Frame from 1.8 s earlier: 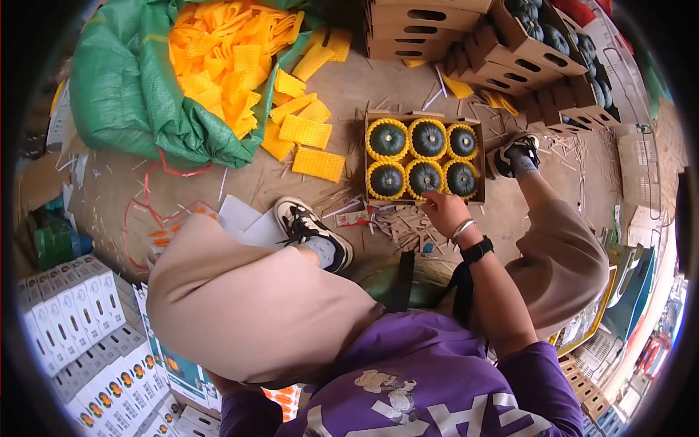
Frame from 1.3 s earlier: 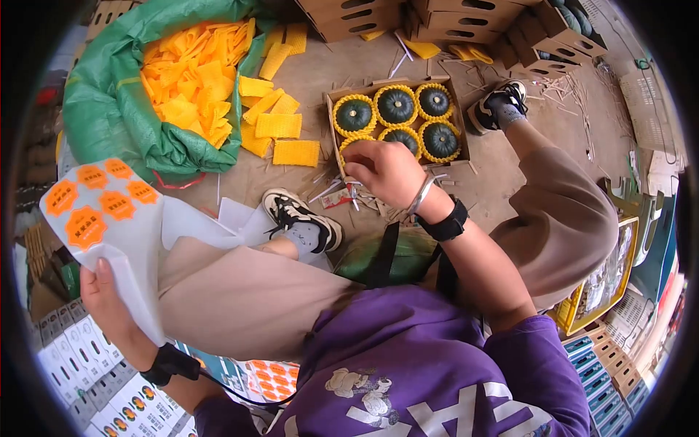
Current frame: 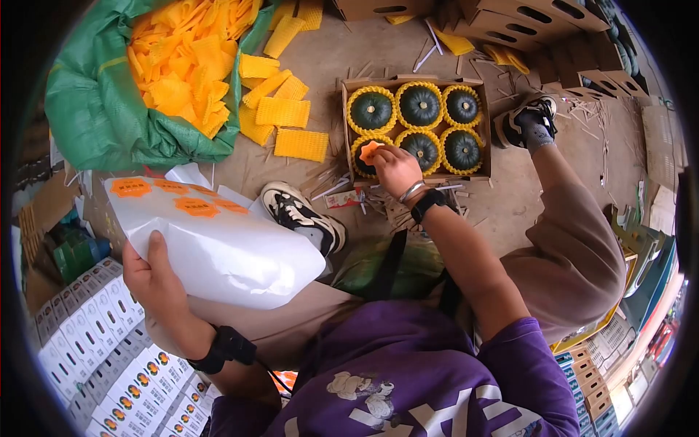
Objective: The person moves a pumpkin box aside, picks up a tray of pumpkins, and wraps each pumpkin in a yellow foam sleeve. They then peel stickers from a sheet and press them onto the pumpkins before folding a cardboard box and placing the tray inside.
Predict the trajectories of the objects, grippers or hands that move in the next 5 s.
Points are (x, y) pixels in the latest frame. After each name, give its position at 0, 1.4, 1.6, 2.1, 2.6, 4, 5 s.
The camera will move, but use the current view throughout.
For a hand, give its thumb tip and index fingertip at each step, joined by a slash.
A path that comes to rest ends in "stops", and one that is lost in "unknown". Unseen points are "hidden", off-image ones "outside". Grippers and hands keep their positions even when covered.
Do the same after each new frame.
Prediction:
white sticker backing sheet: (213, 240) (199, 265) (205, 261) (199, 264) (213, 256) (301, 246) (304, 217)
orange sticker: (130, 188) (128, 212) (137, 211) (129, 215) (136, 220) (368, 98) (369, 103)
orange sticker: (198, 206) (197, 258) (203, 256) (196, 254) (201, 236) (304, 200) (314, 171)
orange sticker: (170, 187) (172, 206) (179, 205) (171, 204) (175, 205) (324, 217) (332, 184)
orange sticker: (203, 191) (210, 199) (217, 198) (208, 199) (211, 196) (337, 253) (340, 224)
orange sticker: (230, 205) (234, 238) (241, 237) (232, 236) (239, 218) (314, 238) (317, 222)
left hand: (152, 236)/(150, 222) (140, 295)/(135, 281) (148, 290)/(141, 277) (143, 285)/(133, 274) (149, 278)/(146, 262) (291, 218)/(286, 221) (276, 210)/(281, 192)
right hand: (378, 164)/(374, 159) (339, 227)/(340, 224) (338, 225)/(339, 224) (336, 227)/(341, 229) (342, 234)/(341, 233) (372, 111)/(374, 111) (365, 131)/(358, 108)

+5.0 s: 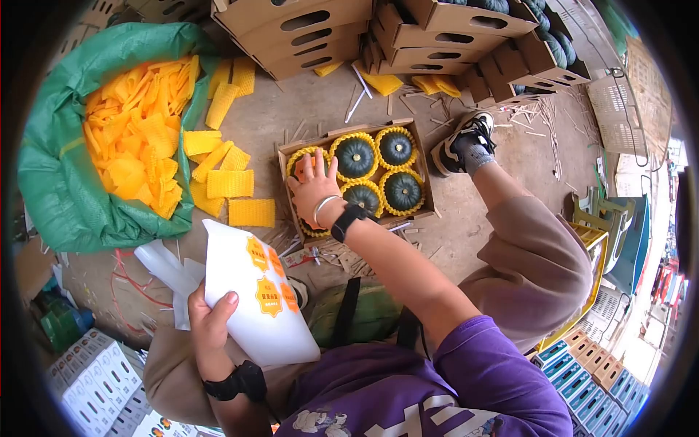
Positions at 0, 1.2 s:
white sticker backing sheet: (257, 295) (274, 298)
orange sticker: (258, 253) (349, 151)
orange sticker: (275, 262) (316, 263)
orange sticker: (288, 296) (320, 304)
orange sticker: (269, 297) (285, 301)
right hand: (304, 197)/(294, 175) (344, 168)/(352, 157)

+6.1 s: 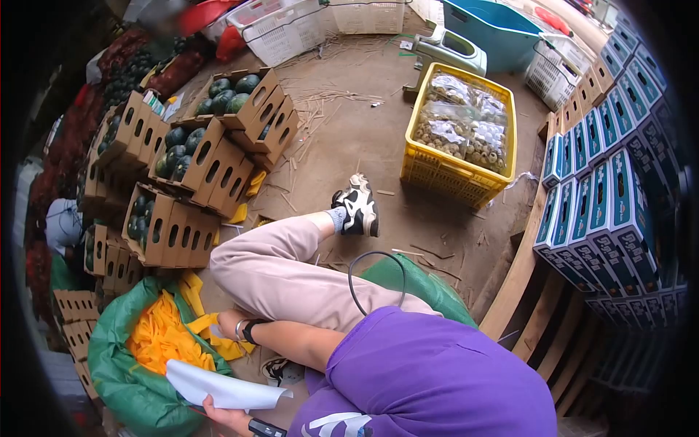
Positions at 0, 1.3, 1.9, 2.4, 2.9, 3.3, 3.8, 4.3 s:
white sticker backing sheet: (222, 388) (208, 348) (210, 342) (203, 342) (160, 344) (185, 346) (207, 314) (241, 331)
orange sticker: hidden hidden hidden hidden hidden hidden (187, 300) (214, 305)
orange sticker: hidden hidden hidden hidden hidden hidden (212, 321) (236, 324)
left hand: (204, 397)/(205, 381) (204, 359)/(200, 353) (204, 353)/(203, 348) (200, 354)/(196, 347) (170, 370)/(158, 333) (182, 365)/(175, 329) (194, 325)/(201, 312) (216, 318)/(225, 314)
right hand: (223, 324)/(227, 324) (265, 236)/(265, 235) (261, 239)/(261, 235) (258, 246)/(248, 237) (197, 19)/(197, 18) (180, 303)/(184, 308) (208, 306)/(191, 269) (229, 319)/(213, 304)

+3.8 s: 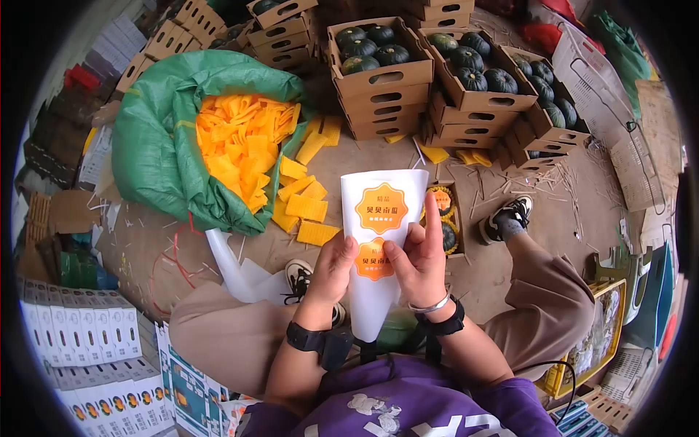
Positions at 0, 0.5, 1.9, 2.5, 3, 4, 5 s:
white sticker backing sheet: (379, 246) (370, 282) (363, 271) (368, 263) (358, 281) (338, 238) (223, 291)
orange sticker: (381, 208) (379, 230) (445, 234) (439, 230) (444, 236) stops
orange sticker: (375, 259) (373, 270) (367, 254) (372, 247) (365, 257) (406, 238) hidden
left hand: (351, 236)/(363, 223) (361, 238)/(367, 240) (356, 234)/(354, 240) (359, 229)/(356, 230) (361, 241)/(350, 216) (323, 236)/(314, 210) (192, 359)/(193, 358)
right hand: (392, 244)/(427, 195) (371, 256)/(377, 226) (444, 244)/(443, 242) (430, 243)/(432, 221) (363, 268)/(363, 249) (400, 246)/(407, 227) (405, 241)/(405, 225)

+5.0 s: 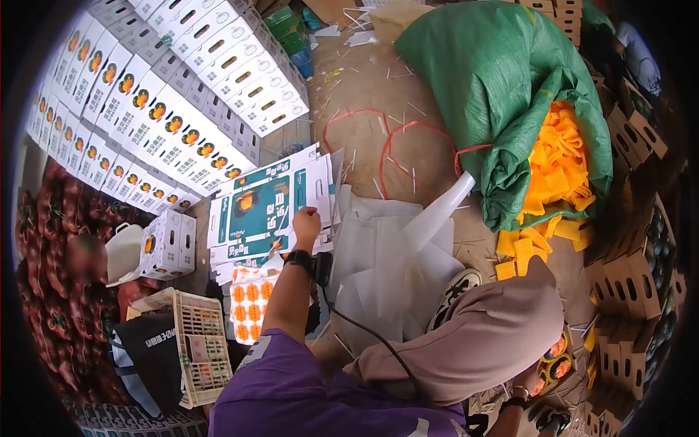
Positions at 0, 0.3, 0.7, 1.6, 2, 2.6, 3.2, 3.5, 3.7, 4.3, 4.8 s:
teal printed cardboard box lid: (265, 205) (268, 202) (264, 200) (199, 104) (501, 95) outside (644, 322) (635, 306) (591, 294) (546, 423) outside
left hand: (319, 212)/(318, 210) (337, 187)/(327, 187) (331, 189)/(320, 187) (223, 142)/(229, 145) (241, 324)/(253, 297) (345, 346)/(386, 283) (432, 396)/(458, 340) (455, 394)/(476, 381) (416, 398)/(426, 387) (374, 430)/(395, 430) (570, 250)/(551, 232)
right hand: (529, 361)/(541, 354) (530, 372)/(541, 368) (529, 364)/(532, 366) (542, 360)/(543, 358) (578, 388)/(611, 377) unknown

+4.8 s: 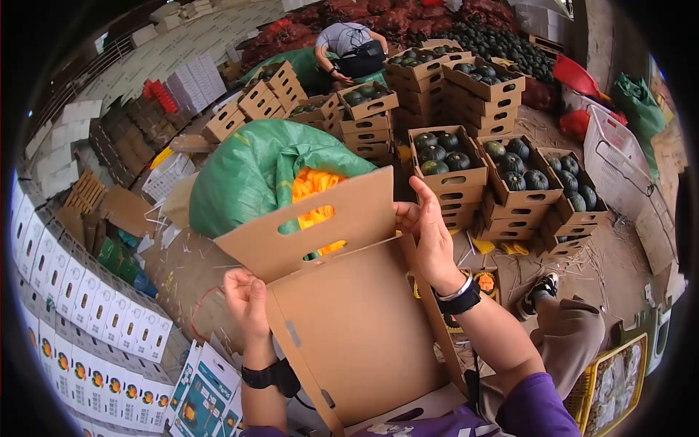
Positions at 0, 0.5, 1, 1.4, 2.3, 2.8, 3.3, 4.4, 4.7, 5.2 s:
teal printed cardboard box lid: (355, 322) (393, 358) (443, 318) (470, 232) (458, 293) stops
cardboard tray of five unwrapped pumpkins: (446, 156) (446, 156) (446, 156) (446, 156) (446, 156) (446, 156) (446, 156) (446, 159) (446, 165) (453, 295)
left hand: (254, 285)/(262, 283) (337, 314)/(333, 277) (394, 410)/(423, 367) (376, 234)/(391, 237) (429, 295)/(424, 295) (431, 297)/(414, 295) (433, 297)/(415, 293) (424, 172)/(421, 177) (419, 186)/(418, 183) (399, 306)/(405, 291)
right hand: (429, 205)/(408, 187) (415, 279)/(413, 256) (503, 262)/(501, 247) (533, 248)/(511, 250) (496, 296)/(495, 290) (495, 296)/(491, 289) (497, 309)/(493, 310) (491, 289)/(501, 287) (492, 288)/(502, 288) (511, 269)/(509, 266)

